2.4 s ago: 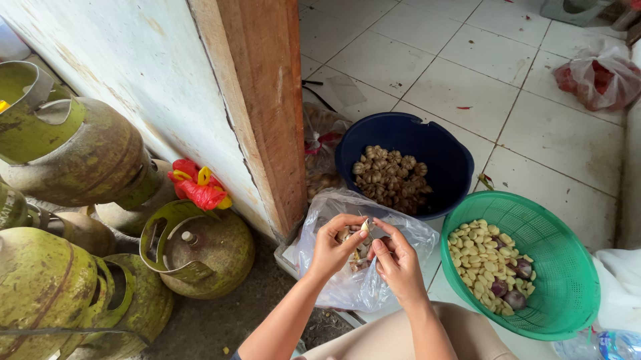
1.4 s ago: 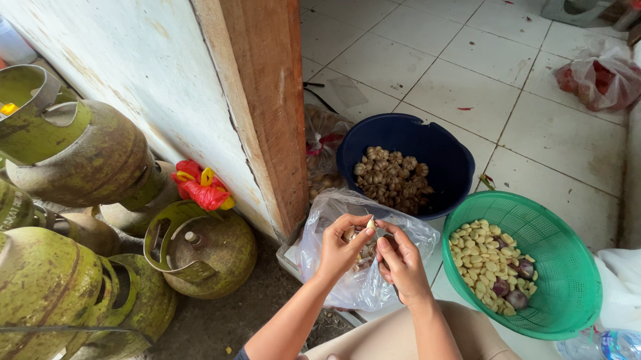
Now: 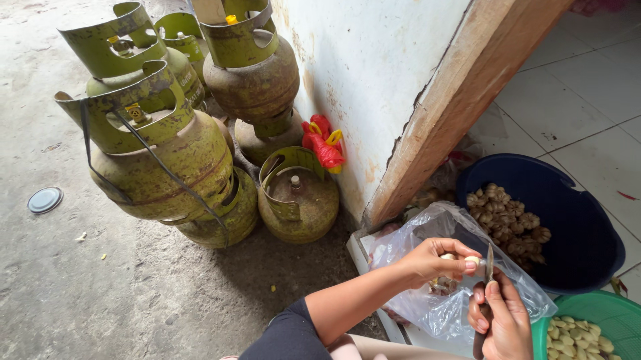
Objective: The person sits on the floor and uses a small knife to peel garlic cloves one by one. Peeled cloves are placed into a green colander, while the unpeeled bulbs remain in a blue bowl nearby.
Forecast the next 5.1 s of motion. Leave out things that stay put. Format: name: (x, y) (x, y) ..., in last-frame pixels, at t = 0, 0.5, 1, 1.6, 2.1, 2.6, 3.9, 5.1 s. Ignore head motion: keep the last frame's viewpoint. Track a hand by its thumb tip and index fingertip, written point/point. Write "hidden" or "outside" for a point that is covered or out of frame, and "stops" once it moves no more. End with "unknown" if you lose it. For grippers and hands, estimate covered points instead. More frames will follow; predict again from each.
small knife: (487, 285) (498, 291) (488, 297) (500, 287) (487, 302) (565, 345) (522, 311) (473, 285)
garlic clove: (472, 262) (457, 250) (450, 249) (462, 268) (457, 281) hidden hidden hidden
garlic clove: hidden hidden hidden hidden hidden hidden (501, 290) (463, 275)
piece of garlic bulb: (448, 259) hidden hidden hidden hidden (456, 285) (458, 275) (440, 268)
left hand: (471, 265)/(477, 258) (455, 247)/(466, 248) (450, 246)/(459, 245) (459, 262)/(460, 264) (456, 274)/(455, 282) (451, 261)/(467, 271) (458, 255)/(465, 258) (463, 274)/(458, 275)
right hand: (492, 284)/(484, 266) (507, 286)/(496, 266) (471, 279)/(478, 273) (476, 277)/(481, 281) (469, 284)/(471, 287) (550, 316)/(560, 312) (511, 296)/(503, 292) (472, 291)/(469, 280)

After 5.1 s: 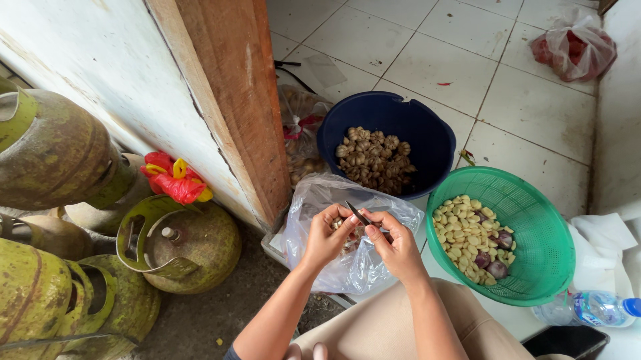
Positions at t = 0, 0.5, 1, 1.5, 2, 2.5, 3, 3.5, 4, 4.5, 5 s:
small knife: (367, 222) (377, 232) (378, 238) (387, 221) (370, 228) (370, 230) (372, 237) (376, 233) (375, 240) (384, 224) (392, 227)
garlic clove: (357, 218) (364, 220) (361, 222) (352, 223) (348, 215) (352, 213) (354, 213) (349, 215) (353, 217) (341, 215) (359, 222)
piece of garlic bulb: (338, 224) (341, 226) (339, 219) (330, 224) (329, 220) (331, 221) (331, 218) (329, 218) (329, 221) (317, 217) (334, 222)
left hand: (356, 217)/(355, 219) (364, 224)/(362, 223) (359, 218)/(359, 215) (355, 228)/(352, 215) (349, 220)/(349, 211) (352, 215)/(351, 211) (356, 217)/(348, 212) (345, 215)/(348, 210) (348, 218)/(349, 214) (336, 215)/(337, 211) (354, 222)/(351, 218)
right hand: (367, 227)/(362, 220) (373, 224)/(374, 231) (376, 226)/(374, 229) (384, 215)/(374, 220) (362, 230)/(353, 217) (365, 225)/(356, 215) (367, 226)/(357, 217) (378, 221)/(366, 211) (369, 225)/(356, 217) (371, 225)/(369, 214) (371, 226)/(370, 213)

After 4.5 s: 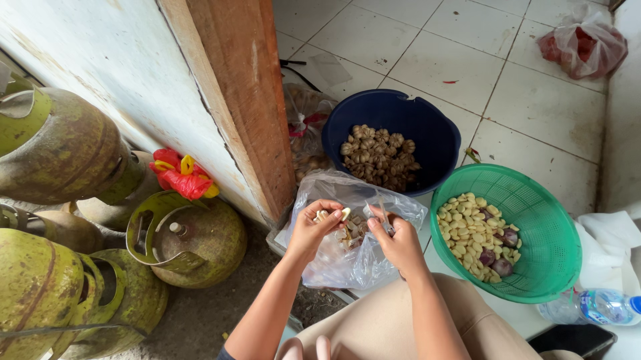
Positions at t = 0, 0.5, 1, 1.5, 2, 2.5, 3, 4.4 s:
small knife: (387, 222) (395, 225) (518, 227) (402, 230) (364, 216) (367, 216) (371, 225) (386, 230)
garlic clove: (345, 213) (362, 219) hidden hidden hidden hidden hidden hidden
garlic clove: hidden hidden (407, 227) (380, 216) (360, 211) (362, 216) (358, 212) (342, 214)
piece of garlic bulb: (320, 215) (337, 220) (382, 231) (357, 221) (339, 223) (342, 225) (336, 221) hidden
left hand: (339, 212)/(340, 209) (357, 220)/(354, 215) (403, 231)/(405, 224) (377, 222)/(374, 214) (360, 218)/(357, 214) (362, 217)/(359, 215) (350, 213)/(354, 207) (341, 212)/(340, 218)
right hand: (374, 222)/(373, 212) (374, 223)/(373, 211) (486, 218)/(514, 204) (393, 227)/(386, 212) (366, 226)/(362, 212) (367, 224)/(364, 211) (371, 224)/(362, 211) (368, 226)/(369, 223)

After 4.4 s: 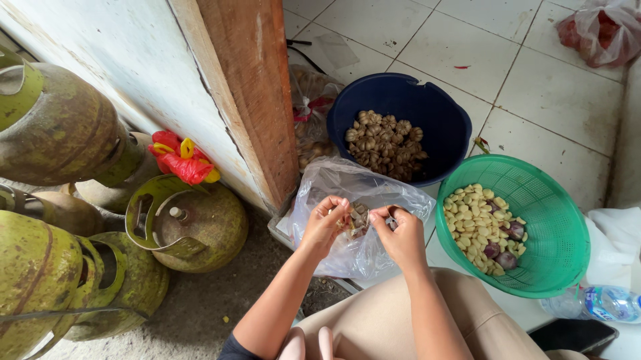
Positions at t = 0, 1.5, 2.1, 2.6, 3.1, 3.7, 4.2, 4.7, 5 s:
small knife: (391, 221) (367, 214) (367, 218) (367, 221) (370, 218) (381, 218) (388, 225) (505, 209) (420, 216)
garlic clove: (346, 203) (352, 204) (349, 206) (351, 209) (352, 208) (351, 208) (364, 212) (481, 196) hidden
piece of garlic bulb: hidden hidden (329, 206) (330, 206) (330, 208) (329, 208) (341, 213) (365, 225) (370, 213)
left hand: (345, 201)/(344, 207) (349, 199)/(350, 205) (345, 201)/(346, 202) (349, 204)/(347, 203) (351, 208)/(348, 202) (350, 208)/(349, 202) (361, 209)/(358, 212) (360, 195)/(383, 210) (344, 191)/(374, 192)
right hand: (372, 216)/(373, 213) (369, 214)/(359, 207) (368, 219)/(359, 206) (367, 221)/(356, 211) (372, 217)/(360, 209) (380, 212)/(370, 204) (365, 222)/(368, 214) (477, 200)/(499, 186) (400, 209)/(401, 197)

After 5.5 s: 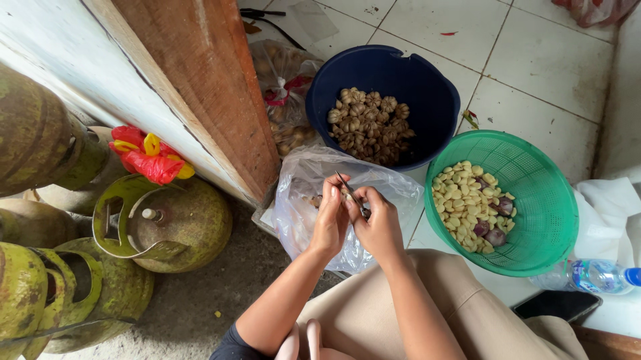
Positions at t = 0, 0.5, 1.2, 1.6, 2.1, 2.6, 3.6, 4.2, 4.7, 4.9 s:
small knife: (356, 199) (378, 196) (364, 200) (344, 199) (346, 199) (352, 195) (390, 203) (352, 203) (342, 209) (348, 192)
garlic clove: hidden (364, 190) (340, 188) (336, 190) (336, 196) (350, 198) (347, 202) (333, 191) (328, 184) (331, 176)
piece of garlic bulb: (344, 197) (343, 193) hidden hidden hidden hidden (326, 209) (313, 204) (311, 200) (312, 192)
left hand: (334, 187)/(345, 180) (334, 184)/(334, 177) (337, 189)/(341, 187) (330, 192)/(330, 191) (338, 196)/(339, 197) (348, 200)/(349, 199) (349, 210)/(350, 194) (334, 199)/(335, 184) (330, 188)/(328, 177) (329, 182)/(331, 169)
right hand: (349, 201)/(355, 198) (368, 189)/(359, 189) (348, 202)/(349, 186) (348, 208)/(342, 183) (349, 206)/(346, 198) (356, 202)/(355, 204) (384, 197)/(379, 191) (347, 209)/(340, 193) (340, 196)/(334, 192) (349, 190)/(340, 186)

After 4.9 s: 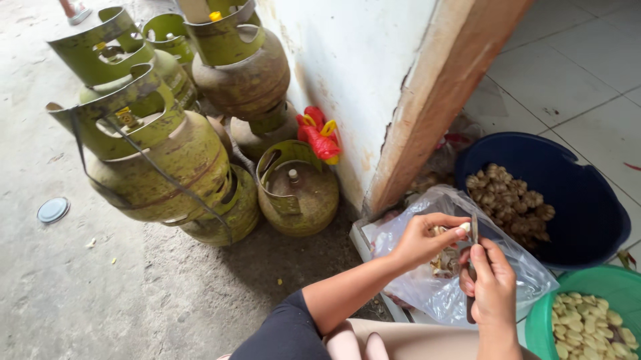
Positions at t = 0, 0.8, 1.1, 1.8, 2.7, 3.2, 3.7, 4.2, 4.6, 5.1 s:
small knife: (474, 250) (478, 251) (473, 262) (459, 256) (465, 257) (470, 260) (488, 279) (495, 283) (625, 339) (527, 276)
garlic clove: (465, 228) (472, 230) (469, 229) (455, 229) (442, 231) (453, 234) (438, 235) (463, 260) (608, 301) hidden
piece of garlic bulb: (439, 231) (446, 233) (441, 233) (429, 232) (428, 232) (427, 232) (446, 247) (466, 263) (483, 277) (492, 260)
left hand: (462, 231)/(467, 222) (475, 234)/(476, 224) (469, 234)/(469, 225) (455, 235)/(455, 228) (437, 228)/(445, 223) (447, 235)/(452, 229) (435, 229)/(445, 232) (460, 256)/(452, 267) (476, 264)/(495, 258) (492, 257)/(499, 242)
right hand: (476, 248)/(468, 240) (480, 251)/(472, 244) (473, 253)/(469, 240) (459, 251)/(457, 235) (472, 255)/(455, 241) (475, 261)/(463, 244) (474, 264)/(475, 256) (475, 271)/(474, 271) (597, 305)/(626, 307) (495, 269)/(503, 270)

